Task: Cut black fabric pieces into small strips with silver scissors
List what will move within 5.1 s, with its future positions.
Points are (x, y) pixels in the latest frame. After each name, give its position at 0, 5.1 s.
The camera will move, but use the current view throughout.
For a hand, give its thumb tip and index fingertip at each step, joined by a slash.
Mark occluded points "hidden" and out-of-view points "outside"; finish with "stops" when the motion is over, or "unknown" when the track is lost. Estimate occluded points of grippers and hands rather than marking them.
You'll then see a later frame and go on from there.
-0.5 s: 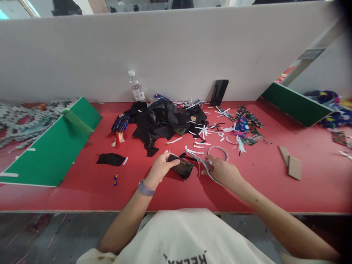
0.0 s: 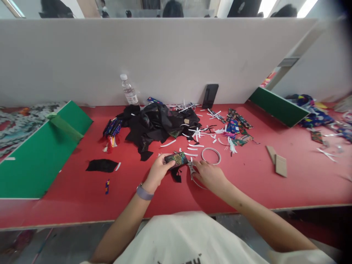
black and green patterned fabric piece: (176, 160) (183, 164)
right hand: (196, 173)/(195, 164) (208, 172)/(206, 170)

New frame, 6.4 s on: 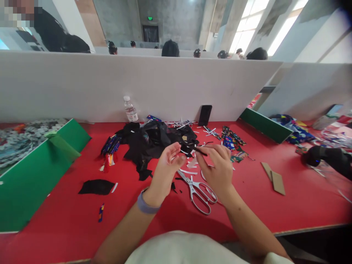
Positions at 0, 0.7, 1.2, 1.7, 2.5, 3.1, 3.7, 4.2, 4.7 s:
silver scissors: (196, 190) (196, 190) (196, 190) (196, 190) (196, 190) (196, 190) (196, 190) (196, 190) (204, 186)
black and green patterned fabric piece: (189, 149) (190, 150) (189, 154) (187, 159) (197, 196) (199, 166) (201, 176) (197, 171) (194, 172)
left hand: (187, 157)/(181, 145) (189, 157)/(189, 152) (187, 159)/(187, 155) (186, 161)/(189, 157) (193, 176)/(195, 156) (194, 166)/(186, 165) (206, 183)/(208, 174) (201, 174)/(200, 170) (197, 174)/(198, 169)
right hand: (198, 154)/(197, 151) (201, 151)/(201, 150) (194, 157)/(193, 151) (203, 156)/(202, 152) (197, 174)/(195, 174) (206, 169)/(203, 162) (208, 178)/(207, 178) (204, 202)/(201, 190) unknown

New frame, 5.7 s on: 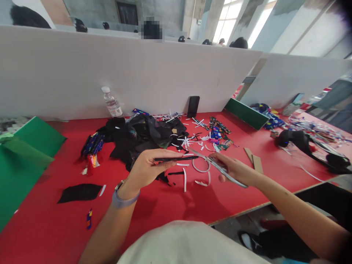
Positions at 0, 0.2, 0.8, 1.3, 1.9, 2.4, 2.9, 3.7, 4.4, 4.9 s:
silver scissors: (217, 166) (226, 164) (226, 169) (222, 172) (225, 175) stops
black and green patterned fabric piece: (176, 158) (176, 159) (180, 167) (175, 172) (177, 175) stops
left hand: (178, 163)/(182, 155) (177, 164)/(182, 156) (179, 172)/(189, 164) (181, 177)/(191, 171) (182, 179)/(193, 174) (182, 180)/(193, 175) (184, 183)/(195, 176) (184, 180)/(197, 174) stops
right hand: (215, 176)/(209, 161) (220, 176)/(217, 158) (226, 187)/(221, 160) (224, 190)/(222, 163) (226, 185)/(225, 166) (232, 177)/(229, 169) (228, 191)/(231, 170) (227, 180)/(227, 168) (229, 185)/(229, 169) (228, 188)/(229, 170)

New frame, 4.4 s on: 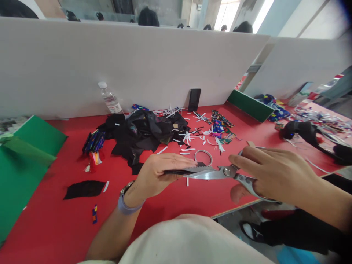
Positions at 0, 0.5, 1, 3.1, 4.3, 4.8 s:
silver scissors: (230, 174) (231, 175) (231, 174) (192, 151) (189, 164) (189, 166)
black and green patterned fabric piece: (180, 172) (181, 172) (181, 173) (182, 168) (158, 147) (154, 148)
left hand: (187, 177)/(200, 170) (188, 177)/(201, 170) (188, 178)/(201, 172) (186, 170)/(184, 160) (166, 150)/(159, 145) (164, 152)/(157, 145)
right hand: (234, 180)/(234, 163) (233, 183)/(234, 164) (232, 181)/(234, 164) (190, 167)/(190, 154) (183, 178)/(187, 164) (184, 180)/(188, 165)

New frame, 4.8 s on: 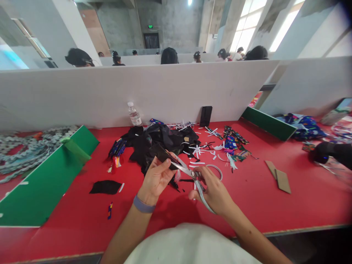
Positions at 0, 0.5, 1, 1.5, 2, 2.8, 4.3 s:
black and green patterned fabric piece: (163, 155) (164, 156) (164, 157) (161, 157) (167, 161) (169, 163) (172, 164)
left hand: (172, 160)/(166, 153) (172, 162)/(166, 153) (172, 164)/(165, 154) (169, 163)/(163, 156) (174, 167)/(169, 159) (175, 168)/(170, 162) (177, 170)/(172, 167)
right hand: (188, 189)/(194, 175) (189, 191)/(194, 178) (189, 194)/(194, 180) (188, 196)/(195, 182) (188, 193)/(194, 178) (187, 193)/(196, 181) (188, 192)/(197, 182)

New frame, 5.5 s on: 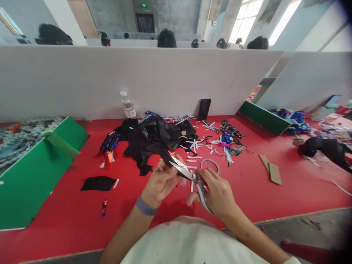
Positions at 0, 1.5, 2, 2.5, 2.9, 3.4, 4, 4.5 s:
silver scissors: (195, 179) (194, 178) (194, 177) (197, 164) (192, 179) (197, 174) stops
black and green patterned fabric piece: (172, 162) (173, 163) (173, 163) (173, 162) (172, 163) (171, 169) (134, 176) (130, 166)
left hand: (178, 169)/(175, 166) (179, 168)/(177, 164) (179, 169)/(178, 163) (177, 162)/(174, 157) (174, 161)/(174, 157) (167, 164)/(171, 165) (111, 161)/(109, 161) (112, 142)/(109, 142)
right hand: (186, 188)/(195, 180) (184, 188)/(195, 177) (184, 188)/(194, 177) (194, 170)/(197, 162) (193, 178)/(191, 169) (175, 175)/(178, 179) (136, 178)/(139, 181) (132, 166)/(132, 170)

